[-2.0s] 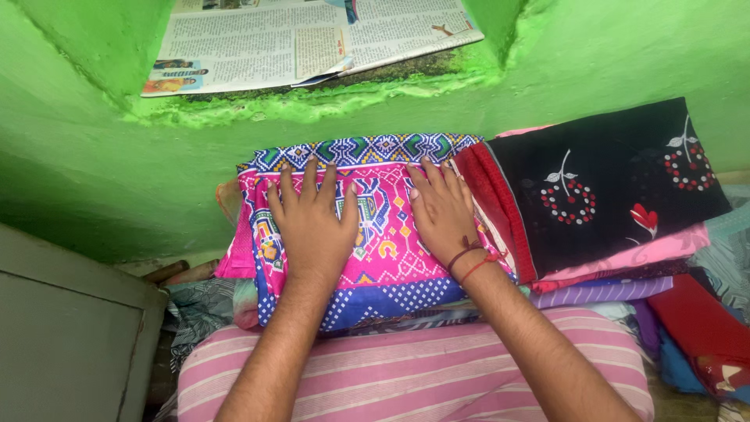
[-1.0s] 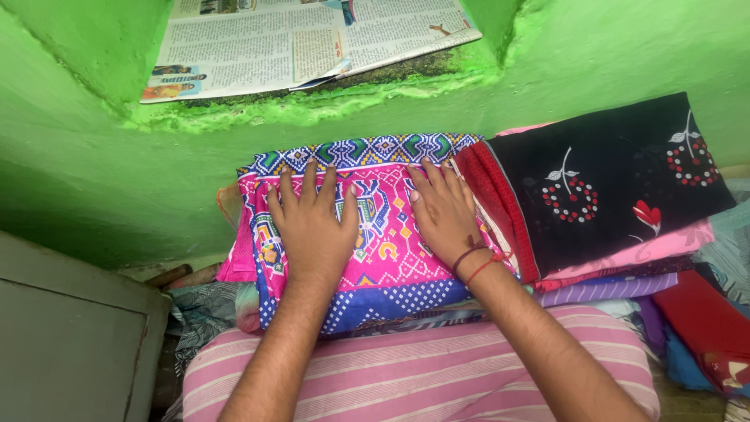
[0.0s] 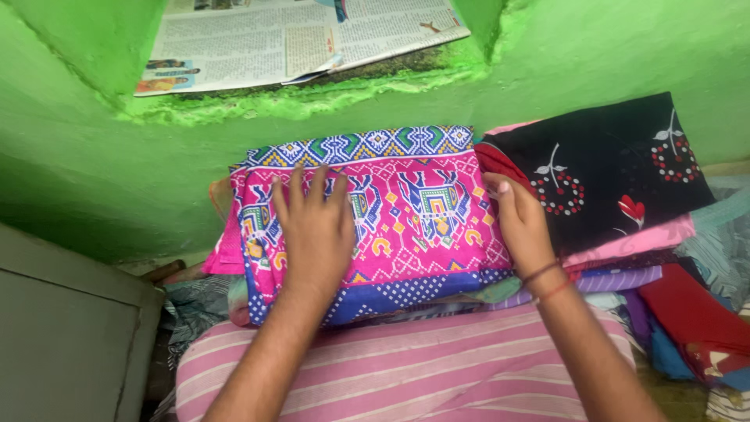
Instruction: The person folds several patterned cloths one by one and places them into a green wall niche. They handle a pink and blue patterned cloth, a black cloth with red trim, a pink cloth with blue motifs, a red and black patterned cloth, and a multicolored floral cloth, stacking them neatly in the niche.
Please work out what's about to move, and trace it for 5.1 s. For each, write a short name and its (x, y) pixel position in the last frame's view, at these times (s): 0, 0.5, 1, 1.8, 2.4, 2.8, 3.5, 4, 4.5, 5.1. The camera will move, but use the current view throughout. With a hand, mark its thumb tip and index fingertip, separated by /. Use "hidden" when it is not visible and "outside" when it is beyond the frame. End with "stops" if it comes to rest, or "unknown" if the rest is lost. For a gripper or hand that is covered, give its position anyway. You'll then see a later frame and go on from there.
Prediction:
pink and blue patterned cloth: (366, 225) (366, 225) (370, 227) (380, 214) (381, 211) (387, 214) (385, 231) (389, 246) (397, 253) (382, 257)
left hand: (348, 202)/(341, 175) (437, 296)/(441, 233) (436, 261)/(430, 225) (361, 286)/(363, 219) (368, 271)/(379, 220) (421, 283)/(411, 241) (350, 201)/(351, 176) (332, 227)/(332, 201) (360, 198)/(371, 167) (343, 224)/(369, 191)
right hand: (503, 185)/(485, 179) (543, 258)/(516, 239) (466, 257)/(438, 252) (460, 212)/(463, 190) (453, 208)/(438, 198) (466, 219)/(462, 206) (462, 224)/(462, 211) (472, 205)/(471, 190) (484, 234)/(473, 220) (461, 210)/(453, 199)

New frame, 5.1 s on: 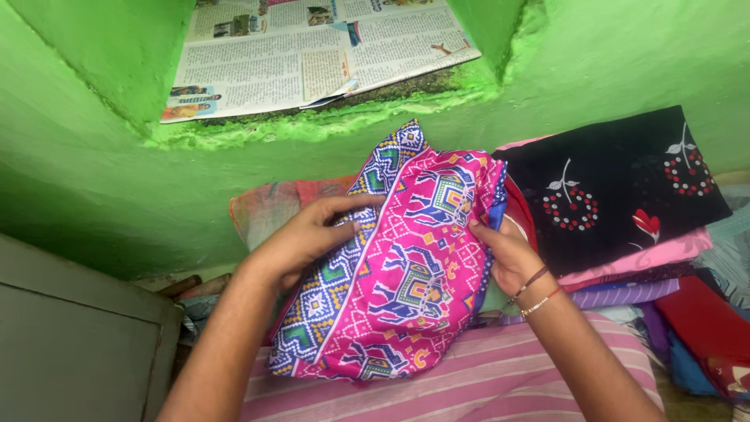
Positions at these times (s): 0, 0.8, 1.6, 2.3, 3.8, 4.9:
pink and blue patterned cloth: (396, 267) (395, 269) (385, 261) (382, 259) (399, 42) (389, 81)
left hand: (359, 236)/(383, 204) (357, 223)/(368, 201) (331, 208)/(339, 192) (339, 243)/(350, 209) (290, 60)/outside (319, 51)/(314, 26)
right hand: (470, 221)/(461, 211) (461, 211)/(455, 200) (461, 202)/(450, 198) (451, 218)/(438, 204) (501, 20)/(498, 15) (441, 21)/(442, 7)

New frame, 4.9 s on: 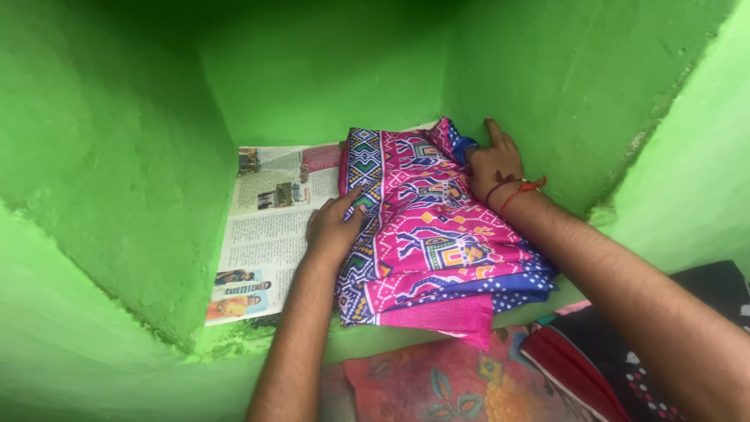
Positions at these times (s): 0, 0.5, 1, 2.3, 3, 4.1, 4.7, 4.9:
pink and blue patterned cloth: (428, 229) (429, 215) (432, 190) (437, 185) (422, 188) stops
left hand: (362, 209)/(356, 187) (334, 203)/(337, 190) (333, 216)/(330, 204) (344, 240)/(333, 222) (340, 241)/(331, 221) (348, 248)/(347, 222) (376, 268)/(371, 228) (375, 270)/(365, 232)
right hand: (470, 174)/(469, 162) (392, 293)/(394, 243) (418, 247)/(406, 214) (434, 256)/(421, 222) (473, 212)/(467, 187) (482, 210)/(473, 187) (485, 216)/(478, 189) (486, 223)/(485, 193)

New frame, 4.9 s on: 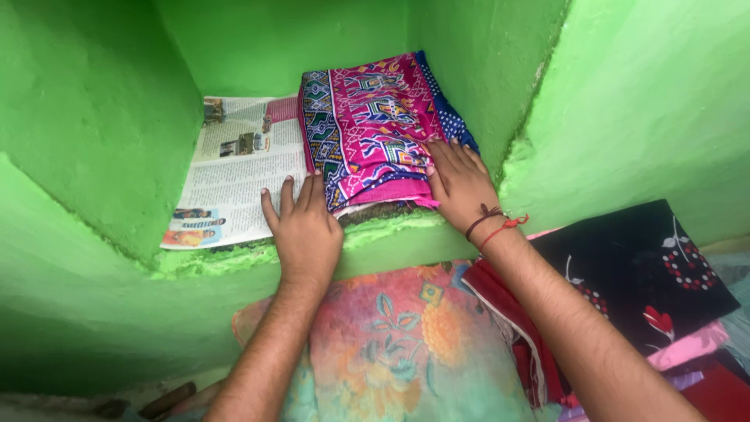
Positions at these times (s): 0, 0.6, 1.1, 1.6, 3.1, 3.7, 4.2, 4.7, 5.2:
black cloth with red trim: (609, 287) (609, 287) (609, 287) (609, 287) (586, 287) (592, 283) (586, 284) (596, 285) (605, 289)
left hand: (324, 212)/(314, 175) (354, 295)/(340, 246) (341, 316)/(331, 292) (370, 327)/(362, 300) (488, 323)/(496, 293) (491, 323)/(499, 292) (491, 322)/(498, 292) (491, 323)/(499, 293) (495, 328)/(502, 295)
right hand: (431, 169)/(432, 142) (452, 262)/(443, 231) (424, 332)/(417, 302) (449, 337)/(439, 313) (664, 318)/(661, 328) (634, 296)/(693, 293) (644, 300)/(686, 288) (656, 304)/(651, 298) (660, 295)/(675, 290)

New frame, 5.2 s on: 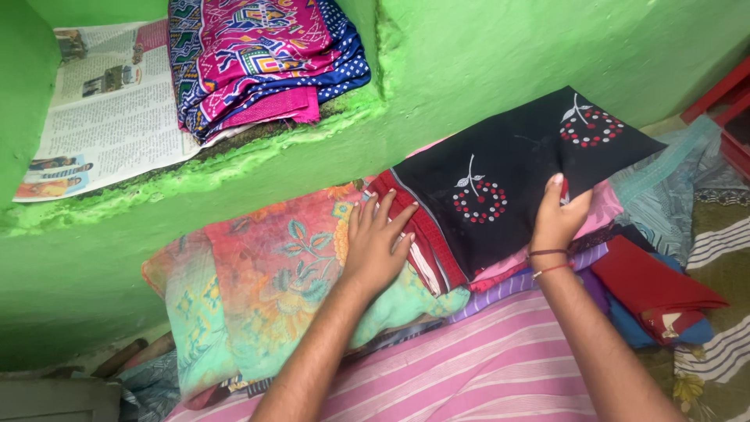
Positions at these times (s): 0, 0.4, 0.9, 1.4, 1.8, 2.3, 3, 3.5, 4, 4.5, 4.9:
black cloth with red trim: (510, 183) (510, 186) (438, 152) (362, 292) (356, 282) (331, 253) (338, 268) (323, 258) (332, 273) (329, 282) (334, 274)
left hand: (410, 237)/(413, 205) (370, 238)/(367, 213) (288, 234)/(278, 207) (287, 253)/(302, 241) (304, 264)/(267, 229) (266, 263)/(259, 224) (290, 264)/(285, 236) (252, 271)/(260, 240) (262, 246)/(267, 229) (274, 263)/(270, 238) (278, 266)/(279, 233)
right hand: (556, 179)/(569, 171) (557, 152)/(572, 136) (468, 104)/(477, 76) (387, 216)/(389, 220) (387, 228)/(388, 222) (370, 218)/(369, 199) (363, 219)/(362, 203) (359, 212)/(360, 199) (388, 204)/(376, 191) (369, 222)/(348, 218) (363, 226)/(351, 219)

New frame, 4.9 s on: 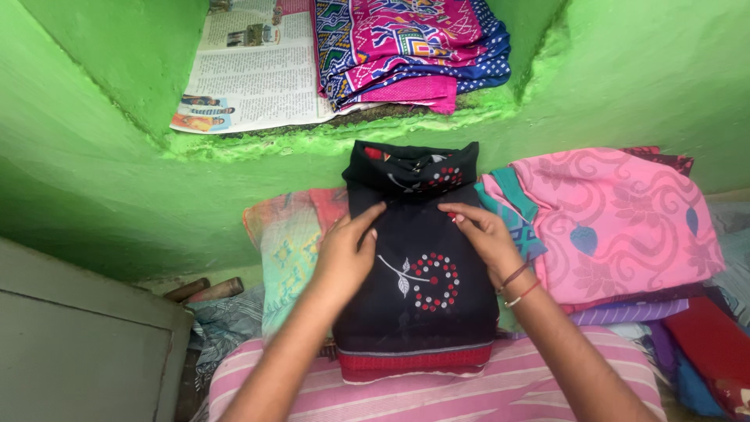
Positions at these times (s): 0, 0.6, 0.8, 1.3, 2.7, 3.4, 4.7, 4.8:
black cloth with red trim: (416, 256) (415, 258) (417, 252) (425, 189) (394, 24) (410, 58) (404, 50) (400, 48)
left hand: (374, 232)/(382, 202) (368, 238)/(382, 219) (366, 239)/(384, 212) (355, 177)/(378, 142) (333, 31)/outside (326, 40)/(330, 29) (319, 45)/(313, 34) (314, 46)/(311, 41)
right hand: (454, 219)/(442, 209) (458, 230)/(445, 216) (466, 226)/(451, 211) (494, 160)/(475, 139) (475, 7)/outside (436, 55)/(431, 36) (431, 60)/(433, 26) (437, 67)/(436, 32)

